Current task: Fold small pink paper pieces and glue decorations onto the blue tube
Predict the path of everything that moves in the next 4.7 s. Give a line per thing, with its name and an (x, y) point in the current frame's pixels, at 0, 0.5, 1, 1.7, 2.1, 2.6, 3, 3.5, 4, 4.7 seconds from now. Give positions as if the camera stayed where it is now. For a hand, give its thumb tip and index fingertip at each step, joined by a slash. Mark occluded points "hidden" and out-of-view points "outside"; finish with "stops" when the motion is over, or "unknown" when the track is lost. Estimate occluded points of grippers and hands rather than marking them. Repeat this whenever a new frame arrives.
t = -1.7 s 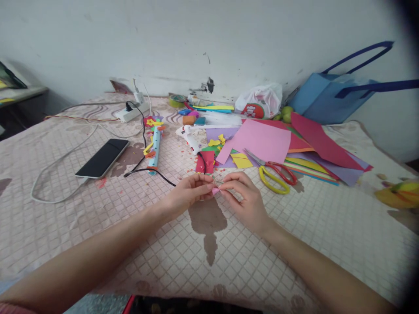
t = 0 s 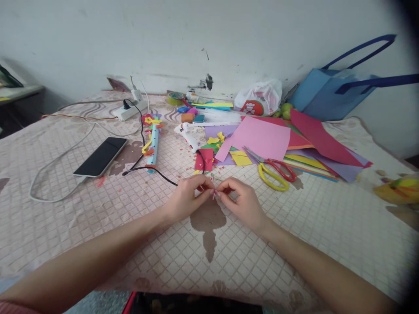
left hand: (211, 190)/(217, 193) (214, 193)/(216, 194) (213, 193)/(216, 194) (215, 191)/(213, 195) (214, 190)/(209, 198) (217, 192)/(213, 198) (217, 193)/(214, 198) (216, 192)/(211, 199) (217, 194)/(212, 200) (218, 192)/(213, 196)

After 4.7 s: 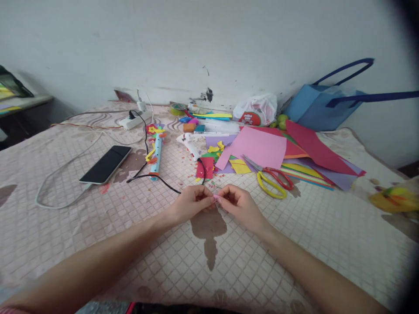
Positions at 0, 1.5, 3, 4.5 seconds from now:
right hand: (217, 198)/(219, 200) (221, 199)/(214, 198) (223, 199)/(214, 193) (225, 200)/(214, 198)

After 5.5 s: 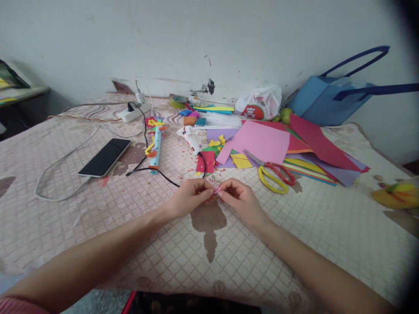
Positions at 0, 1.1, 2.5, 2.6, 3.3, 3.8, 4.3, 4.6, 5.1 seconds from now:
right hand: (219, 193)/(220, 193) (220, 191)/(221, 193) (224, 194)/(219, 194) (222, 193)/(218, 192) (223, 195)/(213, 195) (223, 197)/(212, 196) (221, 197)/(211, 192) (220, 197)/(212, 195) (223, 190)/(219, 190)

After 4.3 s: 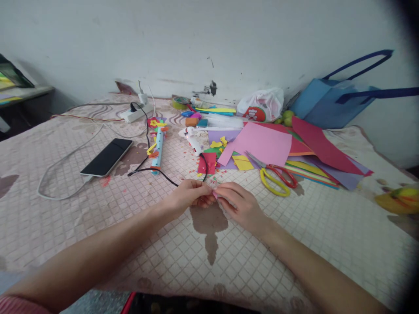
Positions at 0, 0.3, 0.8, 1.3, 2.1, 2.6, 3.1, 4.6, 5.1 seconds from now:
small pink paper piece: (215, 194) (214, 195) (218, 191) (218, 193) (219, 196) (217, 196) (218, 197) (221, 183) (222, 179)
scissors with red and yellow handles: (269, 173) (269, 173) (269, 173) (269, 173) hidden hidden hidden (266, 169) (275, 161)
left hand: (215, 191)/(214, 197) (215, 191)/(214, 198) (217, 188)/(216, 193) (220, 194)/(214, 199) (220, 198)/(214, 201) (222, 200)/(216, 203) (221, 198)/(216, 201) (227, 182)/(218, 186) (228, 177)/(220, 182)
right hand: (223, 198)/(213, 194) (222, 199)/(213, 197) (225, 191)/(221, 192) (221, 194)/(220, 196) (221, 193)/(221, 201) (221, 193)/(223, 201) (220, 195)/(224, 203) (265, 177)/(276, 173) (275, 168)/(281, 168)

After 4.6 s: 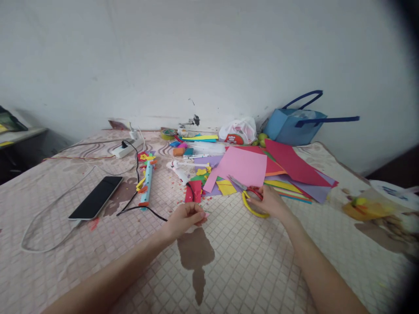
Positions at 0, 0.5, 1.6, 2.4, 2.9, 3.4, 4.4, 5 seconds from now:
small pink paper piece: (204, 215) (205, 211) (204, 213) (211, 220) (210, 220) (198, 201) (202, 186) (204, 188)
scissors with red and yellow handles: (247, 192) (253, 185) (252, 179) (220, 209) (222, 209) (219, 216) (216, 218) (216, 218)
left hand: (208, 213)/(203, 218) (209, 209)/(204, 213) (207, 211)/(202, 216) (212, 220)/(209, 224) (212, 221)/(209, 222) (199, 201)/(197, 204) (203, 186)/(203, 190) (206, 188)/(205, 191)
right hand: (248, 199)/(257, 195) (253, 191)/(259, 190) (240, 186)/(244, 184) (210, 220)/(216, 213) (210, 219)/(217, 213) (214, 220)/(215, 217) (209, 223)/(214, 226) (208, 222)/(217, 227)

